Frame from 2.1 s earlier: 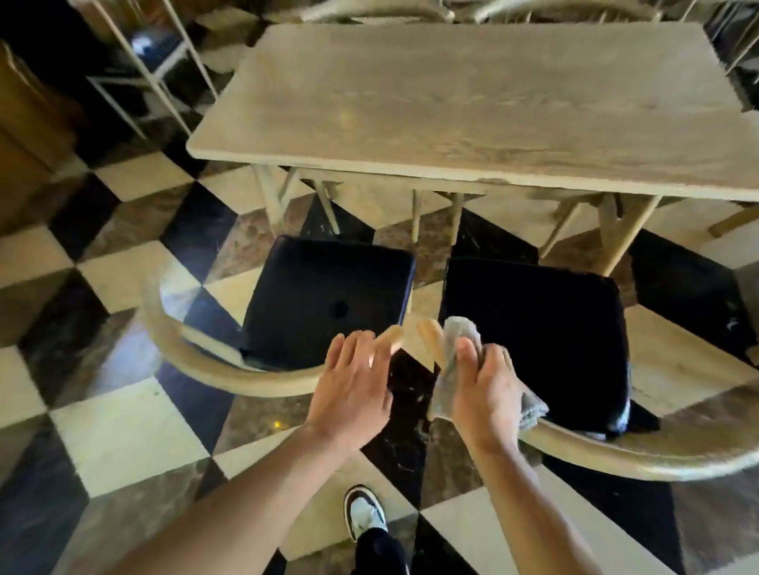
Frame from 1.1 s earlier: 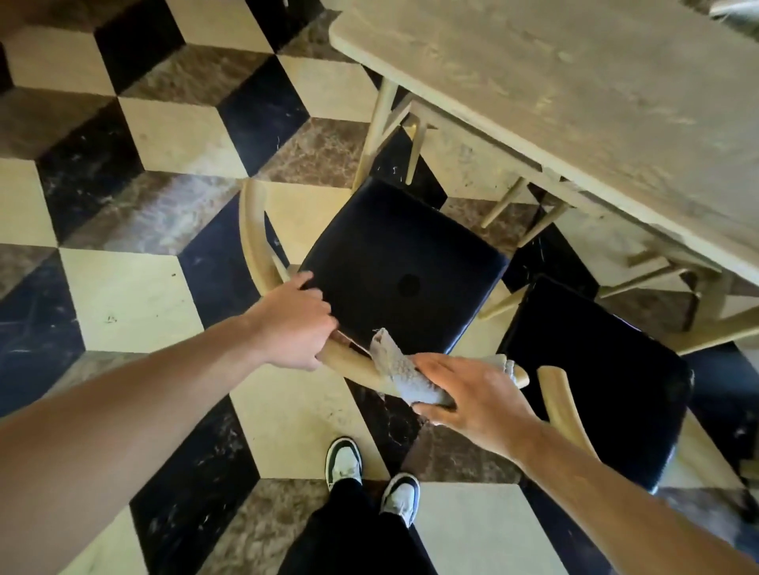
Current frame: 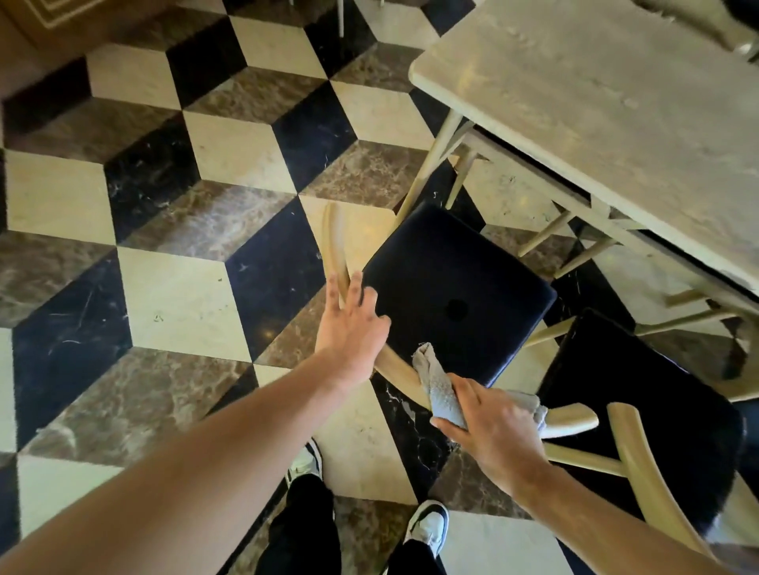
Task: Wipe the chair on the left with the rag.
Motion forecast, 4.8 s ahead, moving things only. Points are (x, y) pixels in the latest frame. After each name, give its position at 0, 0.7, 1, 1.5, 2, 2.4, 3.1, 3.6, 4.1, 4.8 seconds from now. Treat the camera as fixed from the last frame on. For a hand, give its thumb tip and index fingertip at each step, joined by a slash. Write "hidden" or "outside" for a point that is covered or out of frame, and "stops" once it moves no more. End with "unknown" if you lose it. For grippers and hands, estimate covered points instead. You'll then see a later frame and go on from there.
grey cloth rag: (457, 394) (405, 342) (378, 319) (347, 227) (338, 190) (349, 274) (540, 399) (364, 297) (343, 288) (346, 267)
left hand: (362, 362)/(375, 328) (325, 253)/(354, 206) (338, 191)/(336, 209) (343, 129)/(347, 189) (313, 181)/(309, 185) (332, 219)/(333, 216) (412, 317)/(412, 322) (356, 221)/(356, 223) (377, 192)/(371, 207) (368, 192)/(366, 198)
right hand: (433, 419)/(451, 377) (375, 361)/(402, 328) (351, 324)/(379, 299) (324, 225)/(350, 216) (320, 206)/(353, 183) (332, 297)/(360, 267) (522, 389)/(534, 400) (392, 272)/(369, 289) (337, 263)/(332, 265) (337, 249)/(331, 258)

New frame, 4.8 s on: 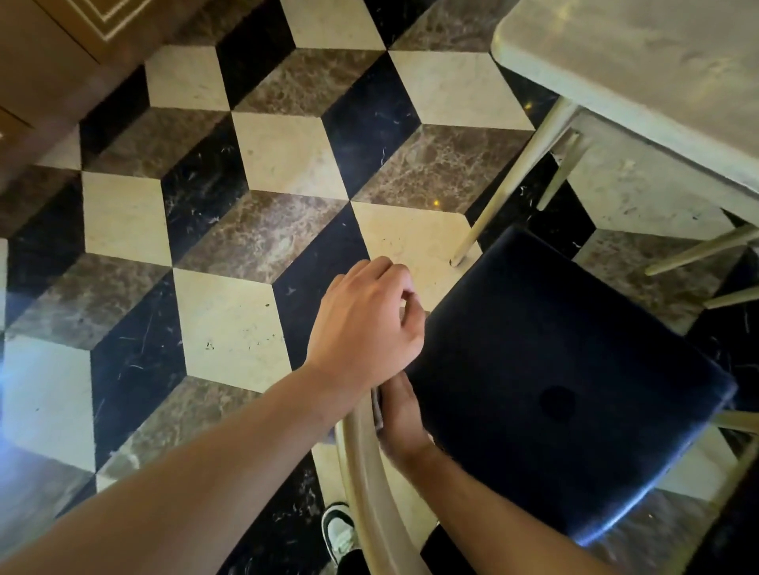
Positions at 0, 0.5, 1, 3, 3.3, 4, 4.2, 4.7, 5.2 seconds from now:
grey cloth rag: (377, 409) (378, 396) (380, 406) hidden outside outside (754, 371) (696, 360) (543, 242)
left hand: (412, 295)/(408, 302) (407, 300)/(405, 312) (417, 311)/(383, 314) (502, 404)/(480, 393) (505, 419)/(486, 401) (615, 370)/(597, 349) (570, 351)/(567, 333) (516, 314)/(522, 272) (508, 316)/(509, 283)
right hand: (366, 371)/(353, 396) (375, 365)/(373, 373) (380, 370)/(364, 383) unknown

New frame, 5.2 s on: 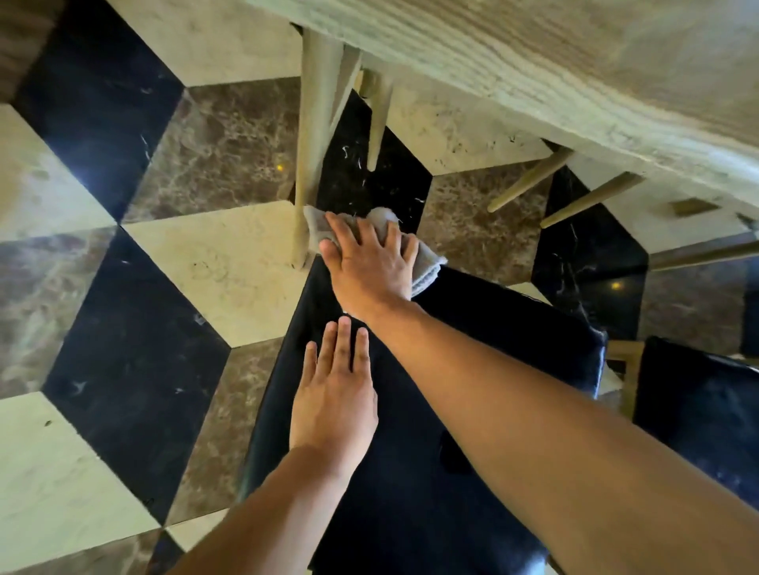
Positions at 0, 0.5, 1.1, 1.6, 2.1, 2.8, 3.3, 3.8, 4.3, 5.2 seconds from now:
grey cloth rag: (377, 243) (339, 245) (569, 326) (569, 373) (326, 315) (300, 315) (343, 366) (341, 426) (544, 400) (536, 485)
left hand: (367, 367)/(353, 318) (361, 364)/(347, 319) (367, 375)/(354, 318) (273, 356)/(257, 333) (223, 372)/(220, 344) (191, 366)/(198, 356) (205, 378)/(200, 385) (345, 355)/(331, 366) (362, 369)/(366, 354) (341, 445)/(339, 422)
right hand: (327, 240)/(331, 216) (310, 271)/(305, 241) (546, 324)/(568, 301) (512, 337)/(549, 331) (274, 379)/(271, 335) (247, 373)/(256, 350) (342, 431)/(328, 385) (307, 502)/(304, 445) (515, 448)/(523, 401) (519, 490)/(542, 494)

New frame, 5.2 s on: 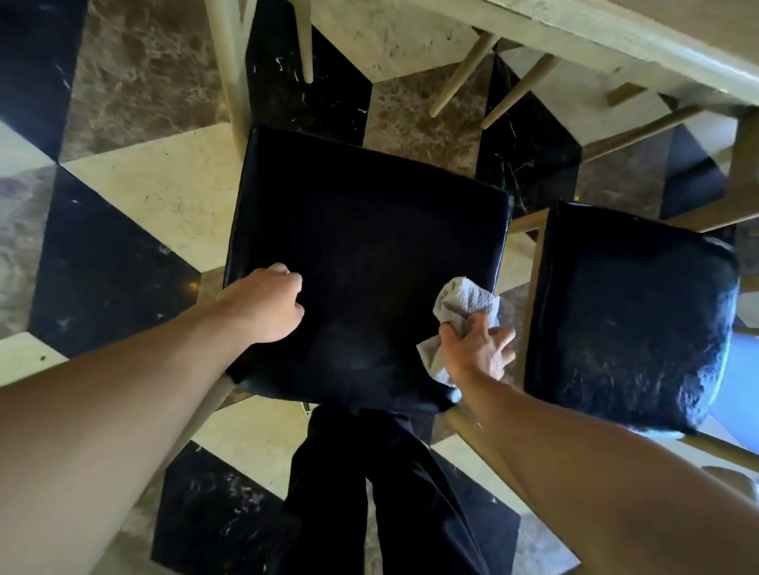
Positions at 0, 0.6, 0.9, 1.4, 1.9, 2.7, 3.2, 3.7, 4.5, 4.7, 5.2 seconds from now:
grey cloth rag: (460, 322) (353, 384) (416, 360) (261, 348) (246, 283) (282, 225) (357, 224) (480, 262) (497, 246) (496, 192) (320, 146)
left hand: (295, 299)/(294, 289) (295, 297)/(296, 284) (273, 282)/(274, 286) (168, 290)/(158, 308) (127, 303)/(131, 319) (200, 241)/(199, 247) (256, 228)/(252, 222) (349, 237)/(341, 226) (372, 256)/(370, 235) (359, 237)/(359, 211) (209, 220)/(211, 202)
right hand: (448, 328)/(465, 329) (342, 379)/(356, 386) (421, 339)/(440, 342) (228, 393)/(216, 350) (210, 327)/(211, 314) (251, 272)/(245, 241) (354, 272)/(348, 236) (456, 283)/(481, 261) (493, 234)/(517, 228) (490, 176)/(498, 171) (284, 172)/(278, 142)

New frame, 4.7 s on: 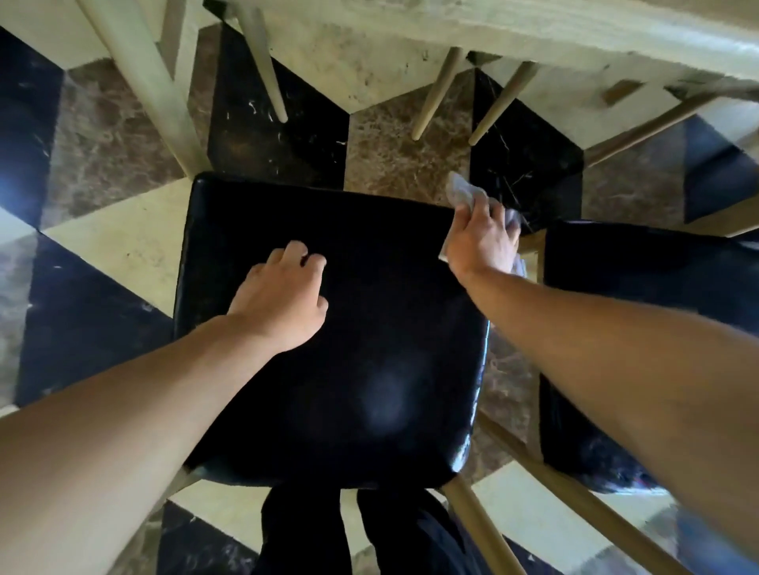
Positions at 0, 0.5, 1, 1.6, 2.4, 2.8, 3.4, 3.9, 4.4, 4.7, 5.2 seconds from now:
grey cloth rag: (478, 219) (265, 194) (226, 208) (184, 378) (302, 451) (436, 349) (469, 406) (490, 282) (289, 210) (237, 254) (217, 407)
left hand: (316, 293)/(316, 261) (142, 293)/(150, 269) (96, 322)/(107, 311) (41, 351)/(60, 351) (151, 336)/(159, 348) (290, 338)/(298, 347) (332, 330)/(335, 340) (274, 323)/(274, 292) (171, 281)/(184, 281) (116, 293)/(128, 305) (81, 324)/(97, 316)
right hand: (467, 204)/(478, 196) (227, 228)/(219, 196) (168, 231)/(184, 211) (159, 428)/(170, 403) (356, 506)/(342, 509) (474, 389)/(448, 380) (441, 423)/(477, 408) (474, 289)/(497, 286) (244, 235)/(236, 201) (224, 310)/(196, 288) (199, 481)/(166, 452)

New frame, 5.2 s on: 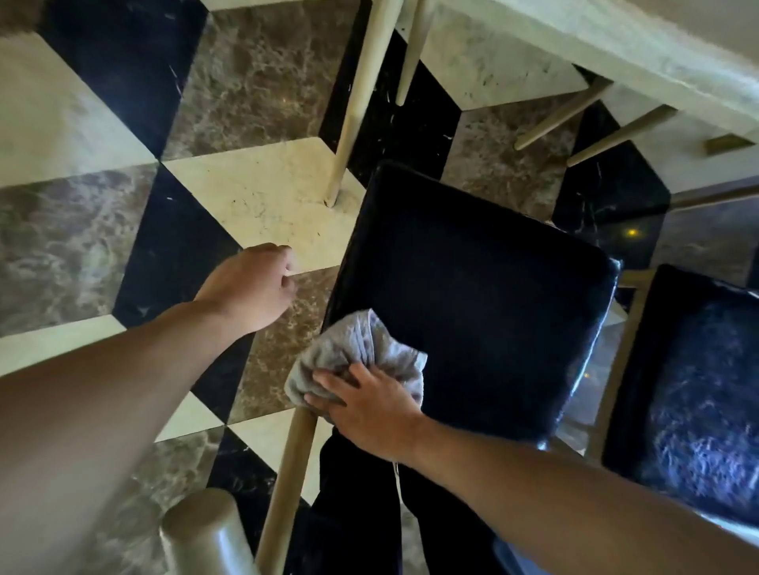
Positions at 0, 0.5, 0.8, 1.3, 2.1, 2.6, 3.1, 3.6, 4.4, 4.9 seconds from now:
grey cloth rag: (353, 362) (428, 369) (470, 441) (576, 342) (534, 281) (386, 397) (423, 427) (716, 480) hidden hidden
left hand: (287, 271)/(292, 266) (355, 272)/(358, 275) (442, 327)/(439, 337) (474, 333)/(472, 347) (383, 310)/(382, 320) (319, 296)/(321, 307) (362, 268)/(363, 285) (639, 364)/(626, 370) unknown
right hand: (335, 419)/(310, 389) (397, 397)/(387, 361) (459, 475)/(438, 459) (565, 366)/(561, 338) (502, 284)/(512, 251) (378, 446)/(343, 415) (431, 395)/(418, 403) (756, 480)/(714, 444) unknown

